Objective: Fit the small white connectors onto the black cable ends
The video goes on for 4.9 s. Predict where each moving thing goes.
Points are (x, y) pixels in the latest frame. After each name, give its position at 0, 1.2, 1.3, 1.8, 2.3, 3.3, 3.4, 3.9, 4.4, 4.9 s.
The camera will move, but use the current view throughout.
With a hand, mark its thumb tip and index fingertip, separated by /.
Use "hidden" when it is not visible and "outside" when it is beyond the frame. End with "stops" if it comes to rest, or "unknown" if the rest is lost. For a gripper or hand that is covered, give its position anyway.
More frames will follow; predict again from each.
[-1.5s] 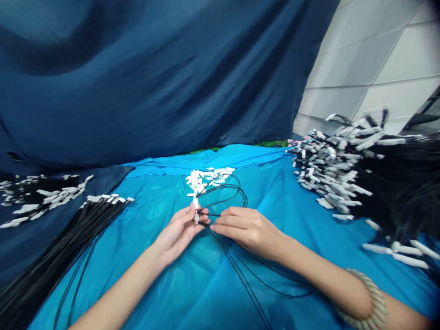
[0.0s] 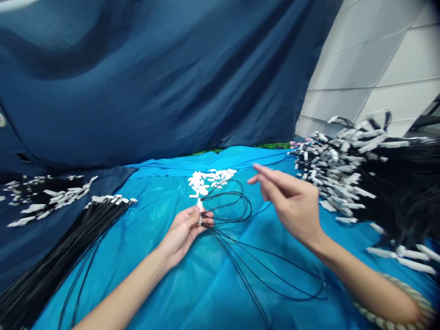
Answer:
left hand: (202, 208)/(206, 212) (208, 214)/(214, 219) (208, 215)/(214, 219) (211, 216)/(216, 222) (204, 209)/(210, 214) (199, 206)/(204, 210) (198, 205)/(203, 209) (203, 208)/(207, 213) stops
right hand: (260, 182)/(252, 168) (229, 224)/(222, 226) (228, 225)/(221, 227) (223, 228)/(216, 228) (221, 238)/(215, 236) (227, 246)/(228, 244) (230, 236)/(234, 240) (253, 183)/(253, 162) (233, 214)/(229, 216) (234, 214)/(230, 215)

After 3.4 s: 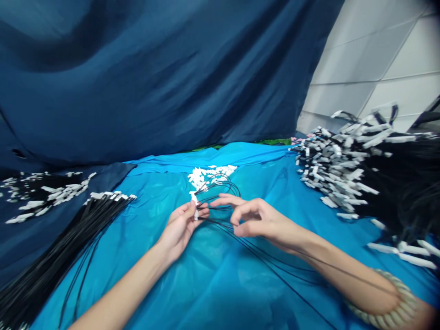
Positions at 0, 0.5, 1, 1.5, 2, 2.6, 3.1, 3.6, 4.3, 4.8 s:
black cable bundle with white connectors: (216, 217) (221, 216) (219, 215) (219, 216) (219, 215) (221, 219) (220, 215) (218, 208) stops
left hand: (198, 202)/(203, 205) (203, 204)/(208, 209) (204, 205)/(209, 209) (203, 205)/(207, 210) (203, 205)/(207, 210) (209, 211)/(210, 218) (206, 208)/(210, 212) (199, 202)/(201, 205) stops
right hand: (231, 233)/(235, 236) (255, 179)/(255, 157) (234, 211)/(230, 212) (235, 210)/(231, 211) (234, 212)/(231, 215) (227, 216)/(223, 220) (226, 218)/(218, 210) (232, 220)/(237, 224) (230, 227)/(228, 220) (236, 208)/(235, 213)

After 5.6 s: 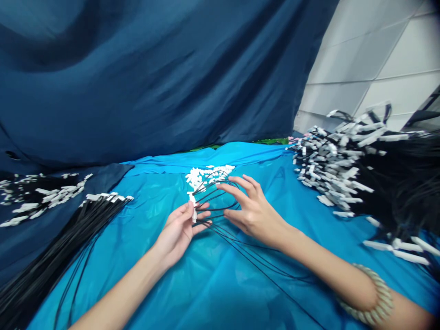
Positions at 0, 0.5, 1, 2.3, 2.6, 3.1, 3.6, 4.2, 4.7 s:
left hand: (195, 203)/(201, 204) (190, 201)/(198, 201) (192, 201)/(199, 203) (194, 202)/(200, 205) (199, 205)/(205, 208) (204, 210)/(208, 216) stops
right hand: (226, 215)/(229, 218) (218, 232)/(215, 224) (223, 227)/(214, 223) (242, 197)/(233, 189) (272, 165)/(279, 139) (228, 218)/(224, 219) (228, 217)/(224, 218) (230, 219)/(224, 218) (230, 220)/(222, 219)

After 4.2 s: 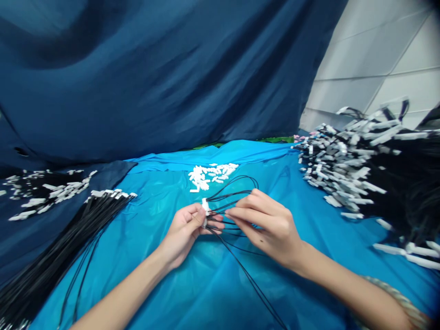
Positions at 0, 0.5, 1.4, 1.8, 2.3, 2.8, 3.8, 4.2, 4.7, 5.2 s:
left hand: (208, 210)/(213, 215) (209, 210)/(213, 216) (205, 204)/(211, 208) (204, 204)/(211, 207) (202, 202)/(208, 207) (202, 202)/(206, 207) (212, 212)/(213, 217) (212, 214)/(212, 220) (213, 215)/(212, 222) (213, 213)/(215, 218)
right hand: (234, 218)/(228, 217) (234, 219)/(226, 218) (224, 236)/(216, 229) (224, 241)/(225, 236) (222, 236)/(227, 239) (276, 166)/(274, 149) (227, 217)/(222, 219) (225, 219)/(222, 222) stops

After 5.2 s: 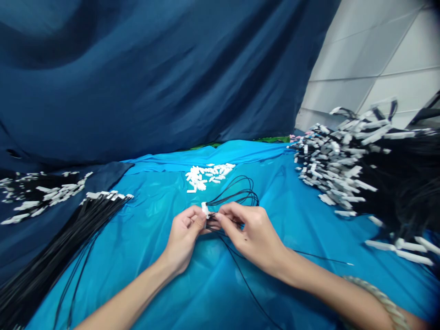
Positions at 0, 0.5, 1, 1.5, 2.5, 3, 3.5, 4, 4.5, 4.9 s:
black cable bundle with white connectors: (221, 209) (221, 207) (220, 208) (221, 208) (215, 204) (216, 203) (213, 199) (216, 203) (220, 206) (222, 209)
left hand: (209, 214)/(211, 218) (210, 214)/(211, 219) (209, 214)/(210, 218) (209, 214)/(211, 218) (194, 201)/(198, 203) (195, 202)/(199, 203) (191, 200)/(199, 201) (192, 200)/(199, 202) (204, 207)/(210, 211) (208, 211)/(210, 218)
right hand: (220, 217)/(217, 224) (218, 218)/(218, 223) (220, 217)/(220, 222) (220, 217)/(220, 223) (228, 235)/(229, 229) (229, 212)/(232, 215) (223, 229)/(214, 230) (255, 178)/(243, 175) (227, 214)/(223, 214) (224, 218)/(220, 218)

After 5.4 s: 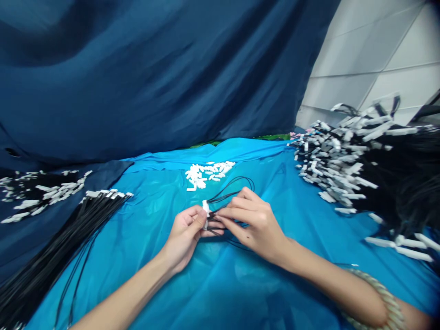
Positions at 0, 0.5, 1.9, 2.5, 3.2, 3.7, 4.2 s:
black cable bundle with white connectors: (222, 205) (213, 197) (220, 202) (221, 201) (225, 189) (282, 189) outside
left hand: (211, 211)/(213, 217) (194, 198)/(199, 200) (207, 209)/(209, 215) (211, 213)/(211, 216) (194, 199)/(197, 197) (205, 203)/(208, 201) (213, 207)/(214, 206)
right hand: (220, 219)/(216, 221) (230, 222)/(218, 231) (223, 214)/(220, 217) (222, 215)/(218, 221) (258, 171)/(253, 168) (310, 124)/(308, 131) outside

